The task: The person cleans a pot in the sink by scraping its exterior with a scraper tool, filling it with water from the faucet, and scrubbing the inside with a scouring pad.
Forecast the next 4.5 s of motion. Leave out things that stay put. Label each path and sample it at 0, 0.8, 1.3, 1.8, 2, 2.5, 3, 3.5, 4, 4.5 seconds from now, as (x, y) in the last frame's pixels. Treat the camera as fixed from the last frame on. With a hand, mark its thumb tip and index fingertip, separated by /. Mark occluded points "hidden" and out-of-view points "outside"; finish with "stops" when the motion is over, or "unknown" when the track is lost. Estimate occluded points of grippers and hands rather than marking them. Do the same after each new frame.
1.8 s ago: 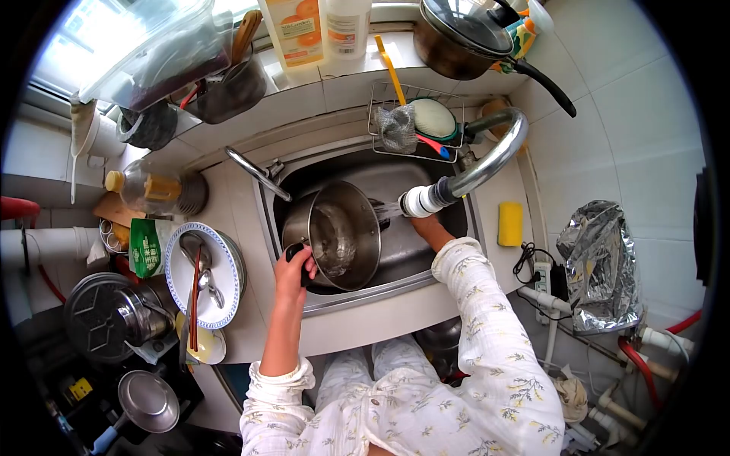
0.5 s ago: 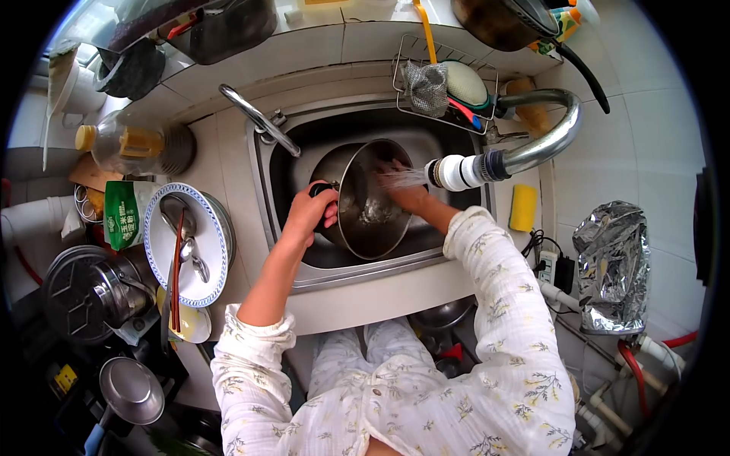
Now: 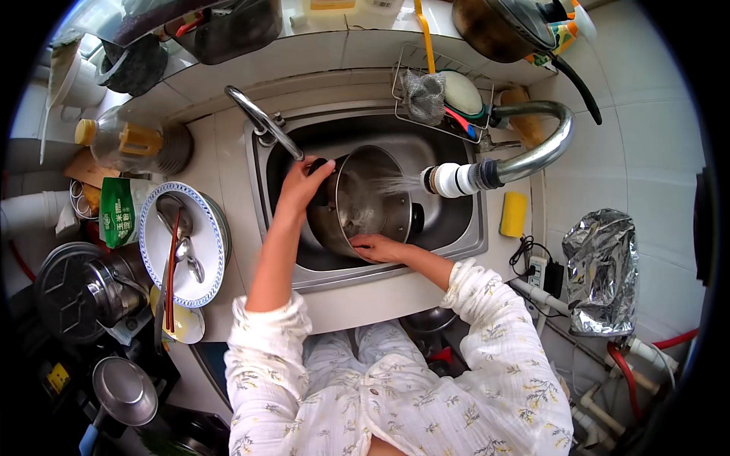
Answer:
steel pot with black handles: (362, 203) (359, 207) (369, 206) (367, 202) (370, 201) (378, 198) (385, 196) (383, 200) (372, 200) (372, 197)
steel wool scouring pad: (369, 217) (371, 220) (371, 247) (368, 244) (387, 213) (389, 220) (390, 227) (388, 219) (388, 219) (387, 236)
left hand: (329, 163)/(322, 161) (324, 221)/(316, 194) (345, 223)/(328, 196) (342, 255)/(337, 253) (366, 257)/(364, 256) (389, 253)/(386, 252) (385, 257)/(380, 256) (381, 255)/(379, 253) (377, 254)/(376, 251) (372, 242)/(372, 241)
right hand: (353, 251)/(347, 248) (381, 229)/(373, 224) (372, 251)/(367, 249) (369, 253)/(364, 249) (397, 226)/(393, 220) (402, 236)/(401, 237) (396, 240)/(389, 234) (488, 183)/(497, 166) (432, 201)/(431, 183) (383, 246)/(373, 238)

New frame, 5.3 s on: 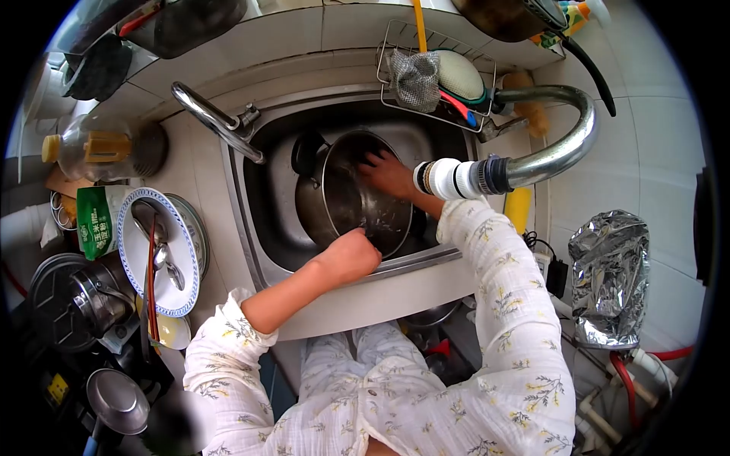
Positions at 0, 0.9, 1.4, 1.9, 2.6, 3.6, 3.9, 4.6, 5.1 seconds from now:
steel pot with black handles: (356, 194) (351, 195) (355, 192) (348, 196) (358, 199) (380, 194) (368, 196) (368, 193) (360, 197)
steel wool scouring pad: (366, 155) (357, 141) (379, 234) (363, 147) (370, 217) (383, 227) (378, 245) (362, 240) (381, 188)
left hand: (367, 259)/(363, 259) (368, 254)/(366, 252) (363, 255)/(360, 254) (359, 259)/(357, 258) (305, 172)/(294, 148) (329, 179)/(315, 182) (305, 193)/(307, 199) (333, 216)/(335, 226) (296, 213)/(302, 223)
right hand: (374, 182)/(364, 178) (371, 163)/(362, 159) (380, 245)/(373, 239) (378, 173)/(372, 167) (380, 226)/(372, 221) (387, 235)/(380, 226) (379, 249)/(371, 238) (359, 246)/(352, 233) (388, 205)/(376, 200)

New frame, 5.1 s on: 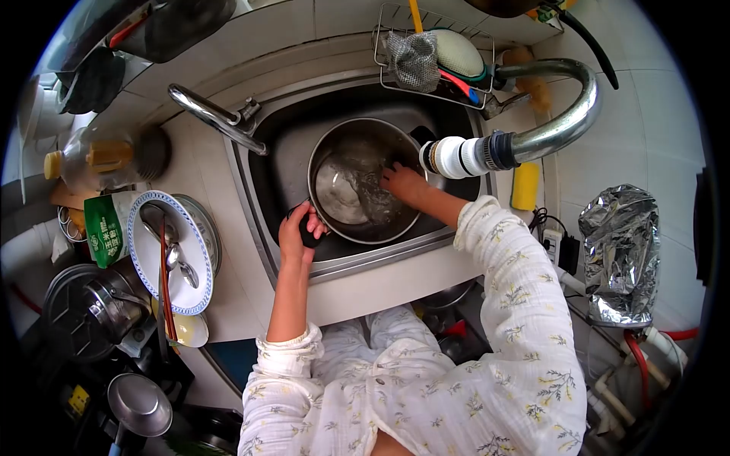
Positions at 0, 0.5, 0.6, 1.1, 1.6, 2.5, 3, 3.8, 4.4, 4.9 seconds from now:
steel pot with black handles: (367, 181) (360, 183) (360, 183) (365, 182) (365, 182) (362, 182) (355, 184) (352, 184) (364, 183) (369, 180)
steel wool scouring pad: (388, 171) (331, 154) (362, 152) (323, 162) (337, 214) (312, 151) (360, 208) (347, 220) (375, 129) (372, 221)
left hand: (304, 202)/(311, 211) (295, 203)/(302, 214) (294, 202)/(302, 213) (294, 199)/(304, 214) (291, 199)/(305, 213) (290, 215)/(317, 228) (284, 215)/(308, 227) (307, 203)/(315, 215) (330, 177)/(331, 188) (341, 174)/(340, 186)
right hand: (396, 188)/(384, 184) (340, 167)/(327, 156) (370, 169)/(359, 159) (315, 167)/(319, 151) (335, 228)/(329, 207) (306, 159)/(317, 137) (372, 217)/(364, 206) (344, 233)/(339, 218) (386, 153)/(378, 149) (369, 231)/(365, 215)

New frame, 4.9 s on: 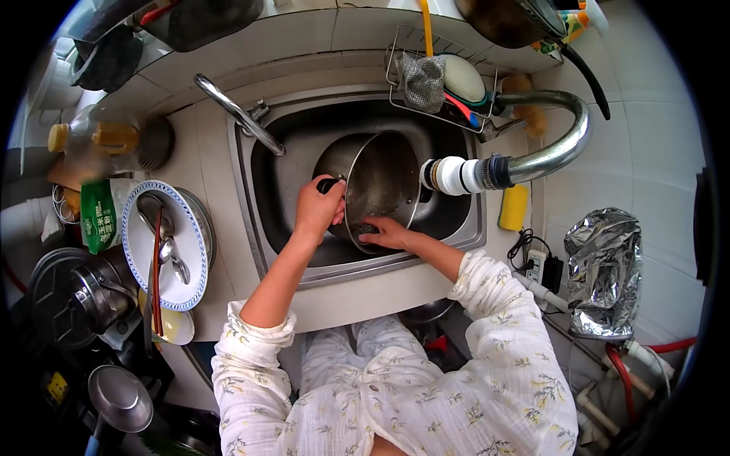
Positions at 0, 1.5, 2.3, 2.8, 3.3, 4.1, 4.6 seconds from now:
steel pot with black handles: (370, 190) (368, 189) (363, 195) (365, 189) (352, 190) (358, 194) (360, 193)
steel wool scouring pad: (365, 231) hidden hidden (355, 217) (370, 179) (351, 232) (314, 178)
left hand: (343, 183)/(342, 194) (359, 217)/(353, 227) (348, 232)/(344, 241) (346, 222)/(345, 232) (306, 217)/(310, 228) (295, 218)/(303, 227) (300, 219)/(307, 229)
right hand: (362, 241)/(359, 226) (399, 166)/(397, 162) (403, 188)/(397, 179) (346, 227)/(346, 215) (377, 191)/(375, 187) (357, 240)/(356, 228) (304, 183)/(316, 169)

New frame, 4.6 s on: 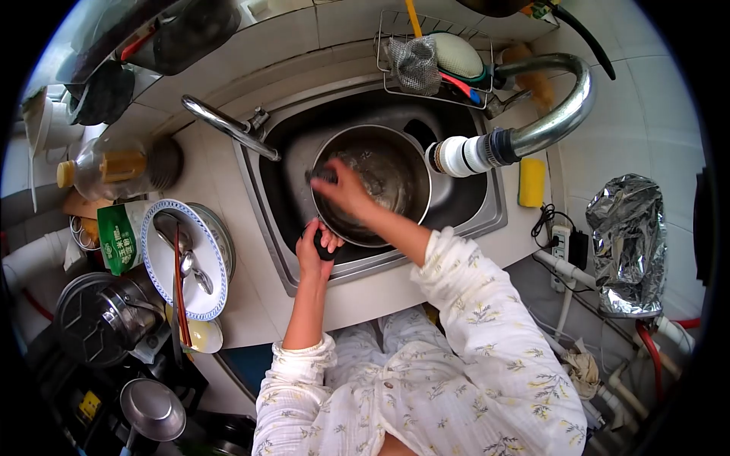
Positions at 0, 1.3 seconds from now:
steel wool scouring pad: (323, 177) (341, 158)
right hand: (313, 183)/(324, 167) (350, 174)/(341, 162)

